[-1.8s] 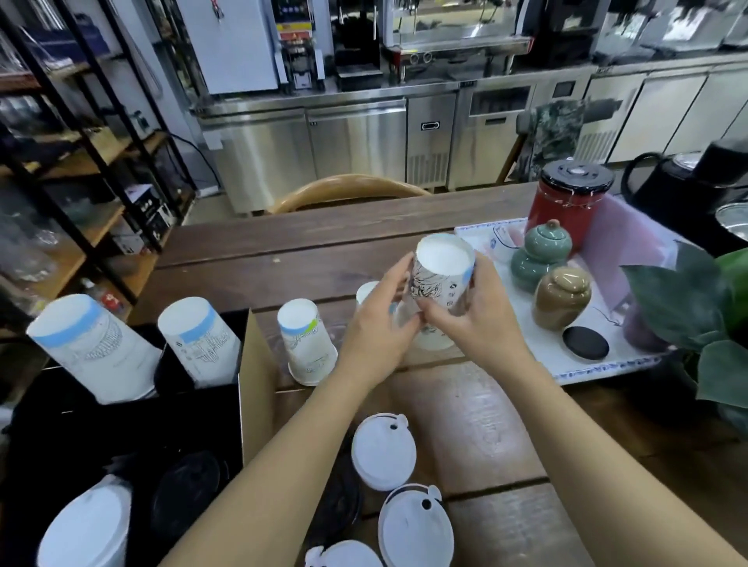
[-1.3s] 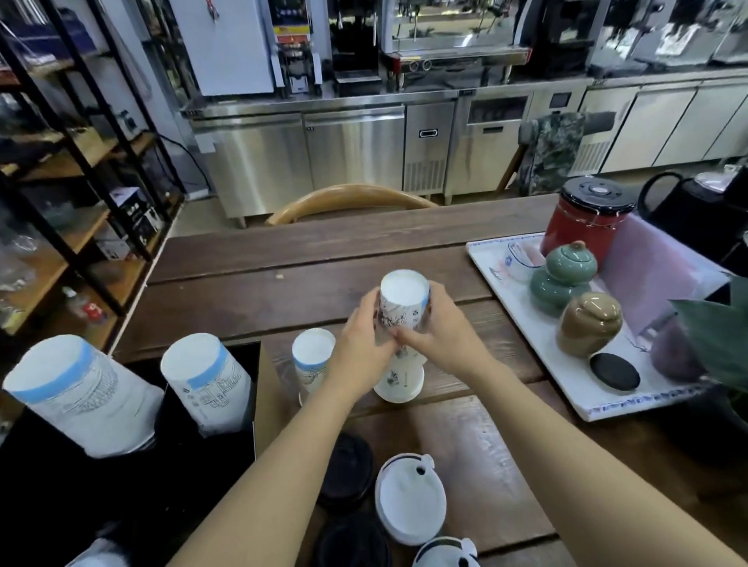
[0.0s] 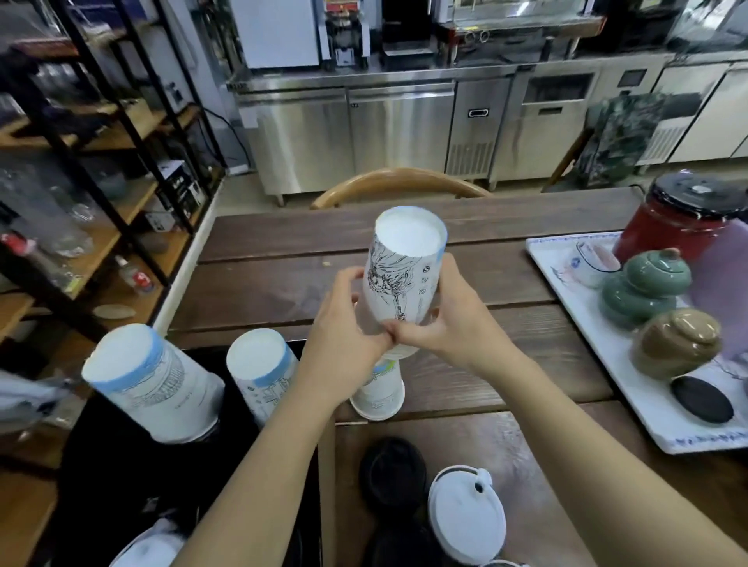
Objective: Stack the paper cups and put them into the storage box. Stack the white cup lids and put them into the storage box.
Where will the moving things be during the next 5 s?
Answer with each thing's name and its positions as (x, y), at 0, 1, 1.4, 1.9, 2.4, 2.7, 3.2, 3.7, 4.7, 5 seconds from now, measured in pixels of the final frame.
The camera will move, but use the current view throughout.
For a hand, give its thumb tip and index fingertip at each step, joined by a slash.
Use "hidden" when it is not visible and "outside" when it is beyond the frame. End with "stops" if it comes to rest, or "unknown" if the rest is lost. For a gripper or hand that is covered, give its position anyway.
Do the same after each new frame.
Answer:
white paper cup with tree drawing: (403, 271) (381, 361) (396, 293) (269, 238) (230, 298) (229, 312) (257, 316) (266, 353) (263, 364) (263, 364)
paper cup with blue-green band: (379, 390) (389, 417) (399, 371) hidden hidden hidden hidden hidden hidden hidden
left hand: (400, 331)/(377, 270) (348, 350)/(381, 364) (343, 296)/(389, 304) (194, 274)/(245, 247) (200, 316)/(230, 319) (202, 310)/(222, 308) (226, 284)/(245, 303) (251, 332)/(251, 311) outside/(408, 500) outside
right hand: (385, 326)/(404, 269) (374, 418)/(379, 368) (385, 365)/(398, 289) (257, 361)/(285, 238) (246, 386)/(235, 330) (234, 398)/(233, 320) (212, 381)/(258, 309) (244, 391)/(269, 307) (386, 480)/(415, 399) outside/(447, 566)

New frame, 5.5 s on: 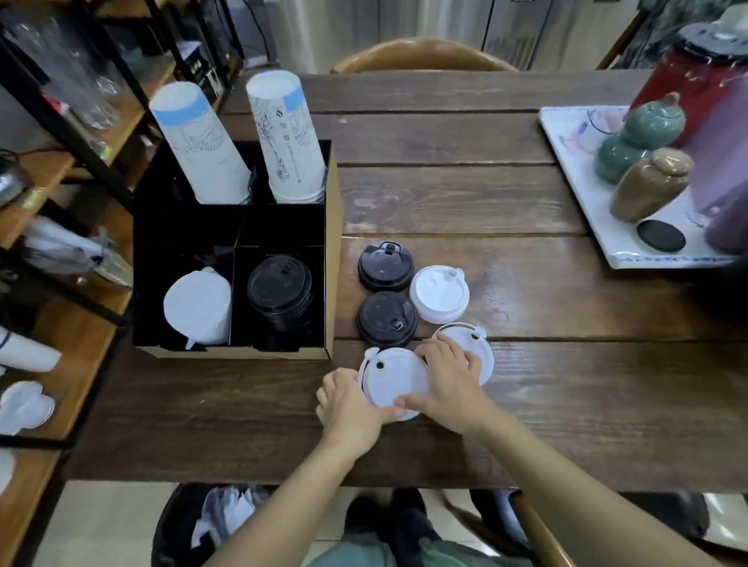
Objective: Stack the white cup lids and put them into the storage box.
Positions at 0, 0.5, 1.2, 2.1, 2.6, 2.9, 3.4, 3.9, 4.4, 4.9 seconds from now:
white cup lid: (394, 381) (446, 358) (466, 352) (474, 350) (482, 328) (484, 318) (471, 307) (449, 283) (440, 282) (443, 270)
left hand: (404, 404)/(364, 377) (432, 351)/(419, 332) (453, 322)/(443, 318) (481, 334)/(470, 324) (466, 301)/(474, 302) (462, 280)/(486, 290) (472, 298)/(461, 287) (445, 263)/(436, 261) (432, 263)/(418, 261) (454, 264)/(427, 259)
right hand: (394, 393)/(412, 349) (453, 350)/(468, 331) (476, 345)/(485, 356) (478, 342)/(492, 328) (499, 321)/(502, 315) (497, 310)/(496, 292) (483, 299)/(483, 286) (460, 278)/(459, 285) (448, 276)/(447, 282) (451, 264)/(450, 257)

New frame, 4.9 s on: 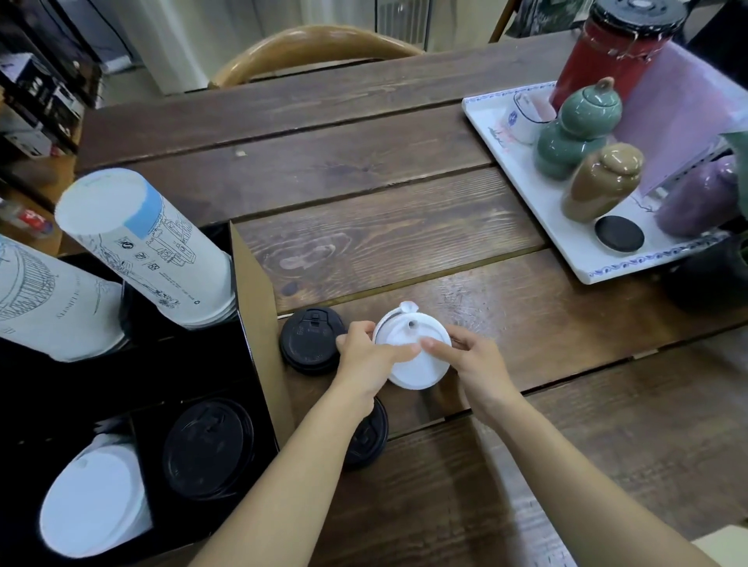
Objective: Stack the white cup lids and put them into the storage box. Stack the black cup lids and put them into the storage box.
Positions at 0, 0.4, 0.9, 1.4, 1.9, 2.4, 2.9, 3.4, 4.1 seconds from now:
white cup lid: (413, 348) (414, 343) (396, 332) (187, 497) outside (8, 526) (24, 534) (51, 531) (51, 531)
left hand: (425, 341)/(388, 326) (425, 339)/(400, 320) (393, 334)/(388, 311) (169, 442)/(181, 441) outside outside/(32, 471) (10, 489)/(41, 485) outside (344, 442)/(293, 419)
right hand: (420, 339)/(418, 332) (418, 332)/(424, 319) (404, 313)/(405, 298) (209, 406)/(221, 386) outside/(86, 486) (45, 484)/(94, 458) (65, 472)/(78, 429) (53, 458)/(71, 385) (361, 420)/(374, 369)

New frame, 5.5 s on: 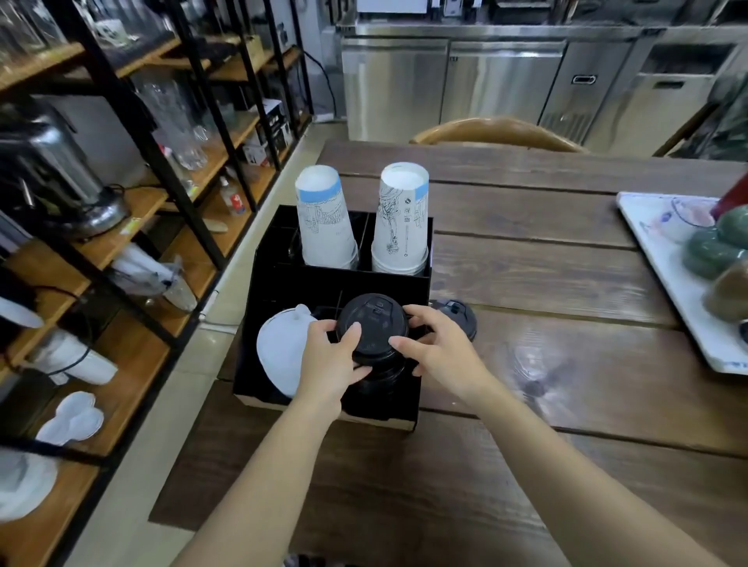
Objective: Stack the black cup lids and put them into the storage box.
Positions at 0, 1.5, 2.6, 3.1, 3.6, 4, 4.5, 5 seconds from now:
black cup lid: (372, 326) (417, 306) (405, 317) (378, 351) hidden hidden hidden hidden
black cup lid: (456, 319) (476, 300) (428, 308) (378, 319) (376, 334) (371, 339) stops
left hand: (357, 321)/(343, 316) (412, 314)/(408, 307) (394, 311)/(409, 308) (370, 315)/(367, 313) (366, 322)/(363, 338) (359, 327)/(354, 331) (357, 328)/(358, 316) (358, 326)/(353, 318)
right hand: (390, 336)/(400, 306) (449, 318)/(487, 286) (419, 353)/(426, 265) (400, 325)/(404, 292) (392, 341)/(398, 326) (390, 341)/(396, 312) (391, 341)/(393, 308) (387, 332)/(390, 308)

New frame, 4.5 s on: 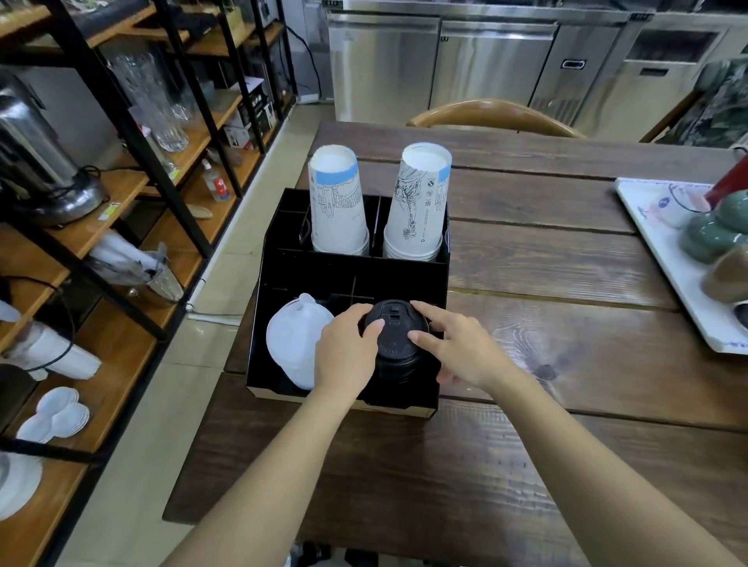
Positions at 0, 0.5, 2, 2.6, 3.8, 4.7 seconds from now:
left hand: (378, 315)/(376, 303) (377, 314)/(370, 305) (318, 136)/(320, 126) (322, 163)/(319, 153) (384, 296)/(370, 276) (381, 310)/(379, 304)
right hand: (412, 328)/(411, 294) (408, 320)/(407, 295) (421, 182)/(426, 154) (340, 235)/(334, 181) (401, 305)/(410, 309) (407, 309)/(422, 332)

